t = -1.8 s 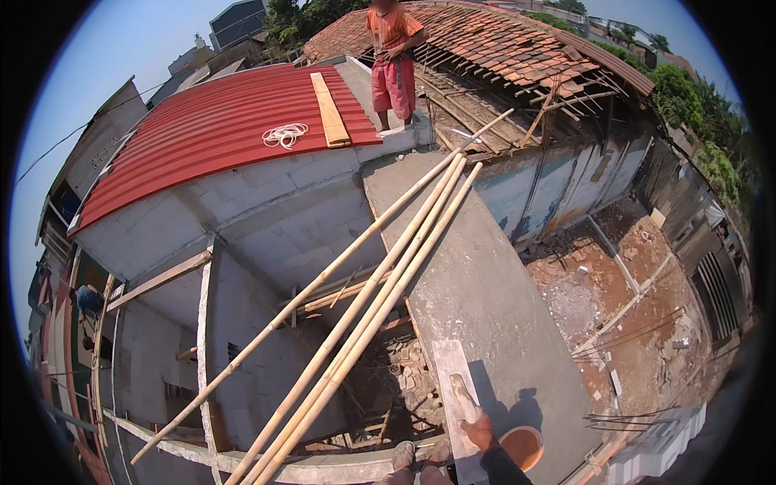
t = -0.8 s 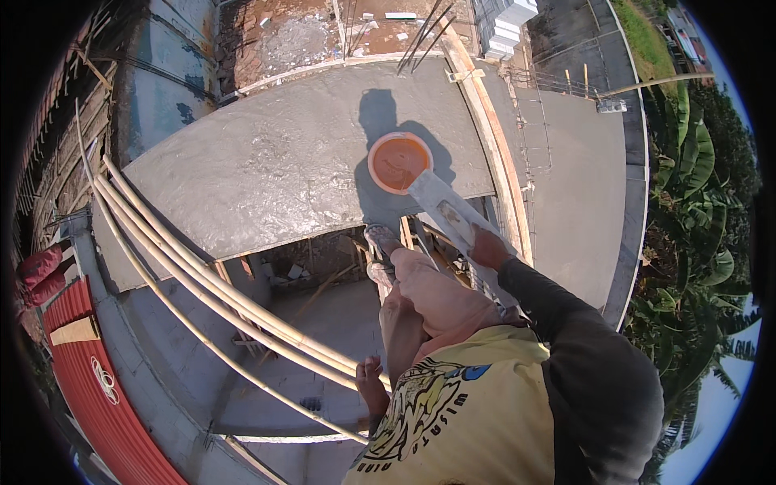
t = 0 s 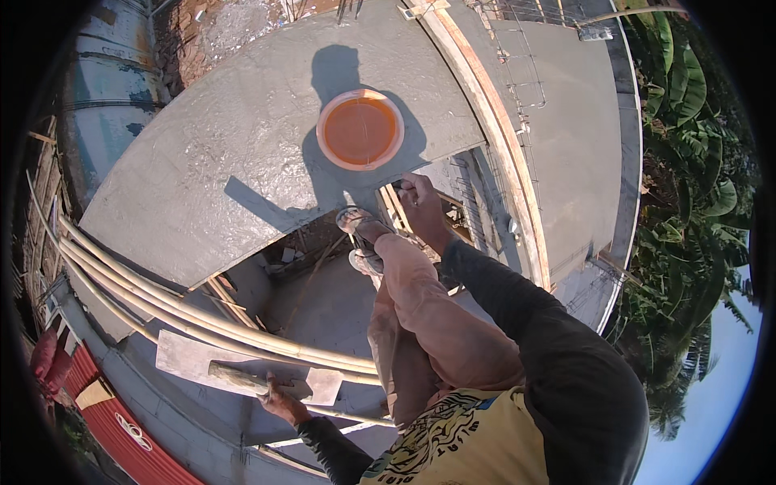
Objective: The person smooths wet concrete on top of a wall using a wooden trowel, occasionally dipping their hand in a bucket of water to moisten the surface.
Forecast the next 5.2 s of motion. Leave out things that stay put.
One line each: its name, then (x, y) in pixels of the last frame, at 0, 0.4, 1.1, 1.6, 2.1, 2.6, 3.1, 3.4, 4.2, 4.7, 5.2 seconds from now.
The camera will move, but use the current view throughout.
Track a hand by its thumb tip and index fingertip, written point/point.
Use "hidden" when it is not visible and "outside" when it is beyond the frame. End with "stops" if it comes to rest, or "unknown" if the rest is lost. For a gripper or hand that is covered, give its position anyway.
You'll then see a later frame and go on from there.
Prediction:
long wooden trowel: (242, 373) (287, 324) (301, 331) (256, 293) (257, 274) (263, 276) (254, 238) (238, 239) (362, 120) (461, 99) (456, 101)
long joined wooden planks: (500, 127) (500, 127) (500, 127) (486, 102) (491, 81) (514, 72) (515, 91) stops
left hand: (272, 373)/(271, 376) (315, 335)/(300, 345) (329, 350)/(309, 358) (281, 308)/(259, 318) (278, 285)/(258, 294) (290, 280)/(270, 292) (278, 256)/(265, 266) (269, 262)/(250, 269) (420, 141)/(411, 135) (386, 131)/(376, 127) (378, 127)/(367, 114)
right hand: (402, 200)/(403, 181) (411, 133)/(419, 128) (395, 133)/(402, 135) (475, 125)/(499, 113) (472, 115)/(494, 89) (508, 95)/(526, 77) (406, 133)/(411, 115) (403, 157)/(417, 143) (425, 186)/(430, 137) (456, 116)/(471, 108) (455, 117)/(470, 108)

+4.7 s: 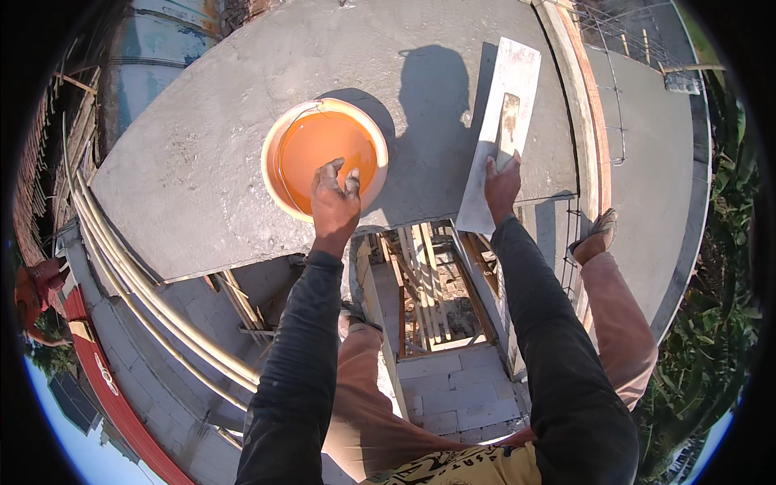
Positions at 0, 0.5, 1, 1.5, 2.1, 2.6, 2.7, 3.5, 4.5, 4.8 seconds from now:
long wooden trowel: (503, 131) (500, 133) (492, 152) (492, 152) (450, 105) (477, 85) (507, 56) (497, 130) (477, 157) (441, 117)
left hand: (351, 171)/(339, 161) (319, 168)/(294, 146) (260, 134)/(241, 125) (279, 129)/(276, 132) (266, 142)/(266, 144) (268, 141)/(266, 144) (273, 138)/(272, 140) (405, 91)/(421, 100) (367, 151)/(372, 144) (277, 142)/(258, 128)
right hand: (490, 157)/(515, 149) (492, 156)/(518, 146) (343, 175)/(340, 160) (478, 76)/(488, 70) (453, 130)/(468, 104) (486, 93)/(497, 69) (510, 78)/(520, 58) (490, 147)/(506, 125) (471, 176)/(493, 160) (435, 138)/(455, 118)

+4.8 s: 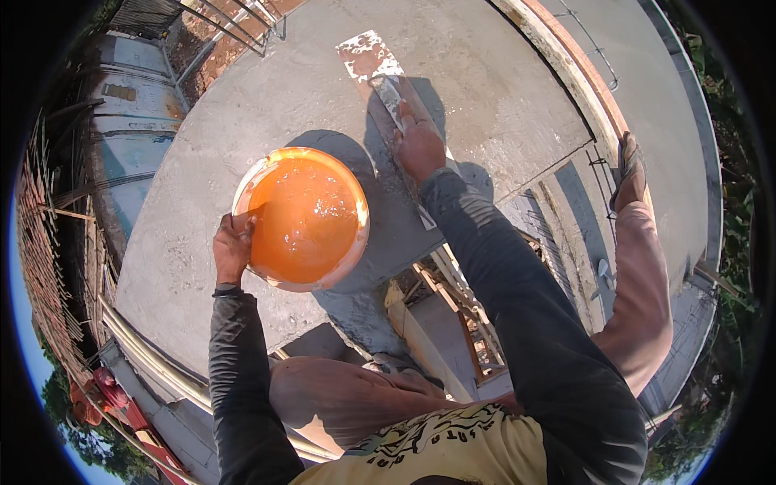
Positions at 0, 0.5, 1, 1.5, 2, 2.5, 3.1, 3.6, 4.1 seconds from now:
long wooden trowel: (398, 119) (397, 43) (450, 47) (430, 27) (395, 10) (342, 58) (440, 96) (452, 91) (423, 151)
orange plastic bucket: (301, 219) (302, 222) (297, 240) (308, 241) (306, 233) (311, 231) (308, 224) (302, 218) hidden
left hand: (249, 221)/(227, 213) (249, 215)/(252, 216) (243, 231)/(247, 233) (245, 235)/(240, 231) (240, 229)/(235, 225) (247, 231)/(242, 229) (246, 224)/(243, 224) (219, 241)/(227, 259) unknown
right hand: (411, 148)/(421, 117) (408, 52)/(413, 39) (461, 59)/(466, 39) (440, 26)/(446, 11) (392, 4)/outside (355, 54)/(360, 39) (451, 101)/(460, 78) (453, 92)/(468, 73) (434, 148)/(443, 118)

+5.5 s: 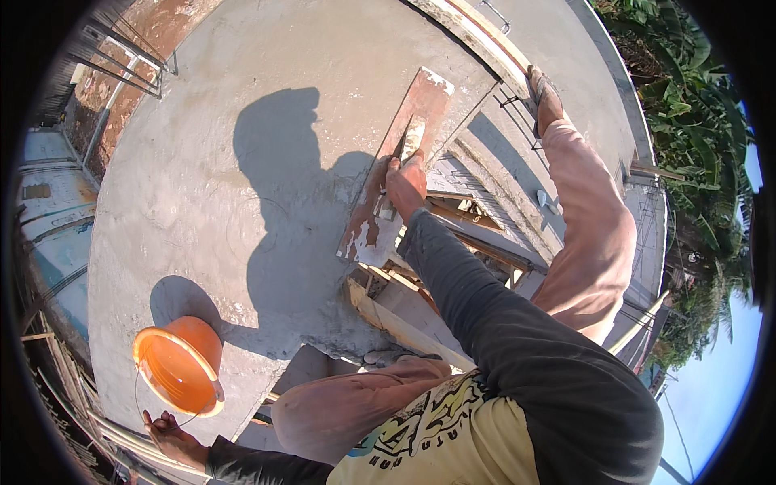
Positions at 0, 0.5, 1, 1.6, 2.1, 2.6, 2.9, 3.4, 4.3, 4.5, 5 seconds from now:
long wooden trowel: (403, 158) (452, 117) (431, 86) (429, 118) (379, 106) (367, 110) (382, 157) (422, 101) (410, 103) (303, 159) (294, 200)
left hand: (146, 423)/(143, 409) (152, 429)/(149, 415) (152, 426)/(146, 413) (155, 430)/(150, 418) (153, 433)/(147, 423) (155, 433)/(149, 420) (156, 432)/(150, 418) (156, 428)/(148, 413) (266, 362)/(267, 372) (368, 350)/(353, 356) (407, 353)/(400, 350)
right hand: (397, 159)/(425, 154) (453, 123)/(466, 105) (434, 87)/(445, 69) (439, 132)/(443, 103) (408, 116)/(395, 89) (398, 125)/(386, 95) (391, 175)/(401, 144) (428, 114)/(439, 90) (416, 112)/(425, 86) (311, 169)/(312, 131) (306, 209)/(293, 177)

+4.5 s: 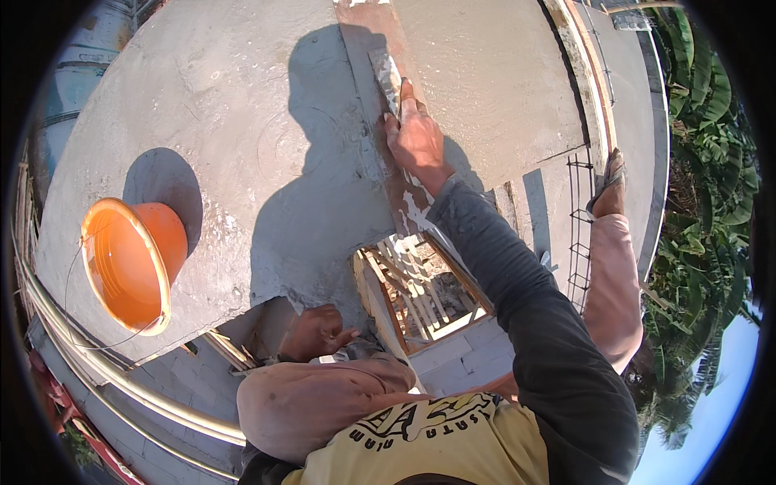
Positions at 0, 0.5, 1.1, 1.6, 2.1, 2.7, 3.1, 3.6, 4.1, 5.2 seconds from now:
long wooden trowel: (388, 102) (358, 137) (359, 94) (362, 44) (371, 37) (400, 65) (374, 43) (273, 95) (267, 148) (385, 124)
orange plastic bucket: (132, 263) (132, 263) (132, 263) (132, 263) (132, 263) (132, 263) (132, 263) (132, 263) (132, 263) (143, 246)
left hand: (351, 333)/(333, 334) (376, 349)/(370, 342) (378, 346)/(371, 339) (377, 347)/(369, 342) (377, 345)/(369, 340) (374, 345)/(366, 342) (375, 349)/(367, 347) (382, 343)/(374, 341) (369, 344)/(361, 343) (77, 342)/(72, 319)
right hand: (391, 117)/(414, 82) (365, 153)/(374, 113) (368, 104)/(383, 68) (367, 52)/(380, 23) (380, 61)/(404, 31) (404, 96)/(423, 62) (388, 50)/(385, 20) (280, 103)/(270, 64) (270, 163)/(270, 121) (409, 141)/(410, 109)

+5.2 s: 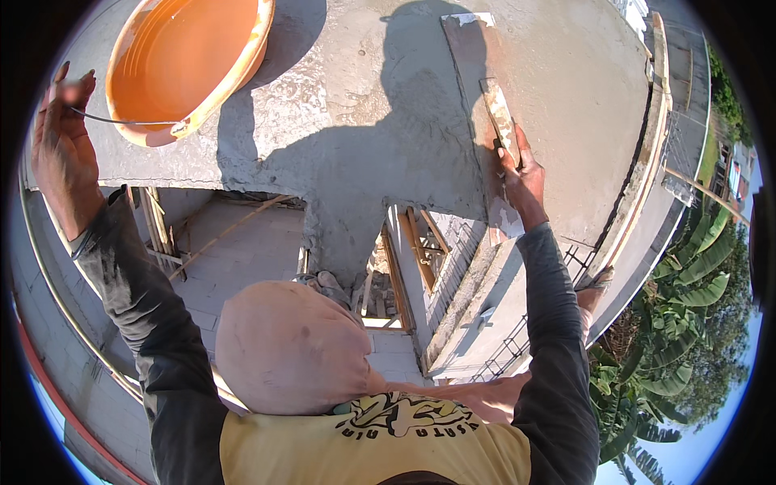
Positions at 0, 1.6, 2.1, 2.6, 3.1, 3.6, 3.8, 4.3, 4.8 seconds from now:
long wooden trowel: (492, 124) (418, 178) (429, 188) (442, 116) (461, 77) (488, 36) (528, 29) (416, 54) (589, 144)
orange plastic bucket: (189, 56) hidden hidden hidden (182, 49) (173, 57) stops
right hand: (503, 151)/(518, 128) (451, 219)/(449, 185) (468, 213)/(461, 184) (466, 158)/(484, 127) (456, 96)/(481, 81) (503, 56)/(516, 35) (539, 44)/(552, 33) (419, 72)/(442, 47) (591, 140)/(605, 142)

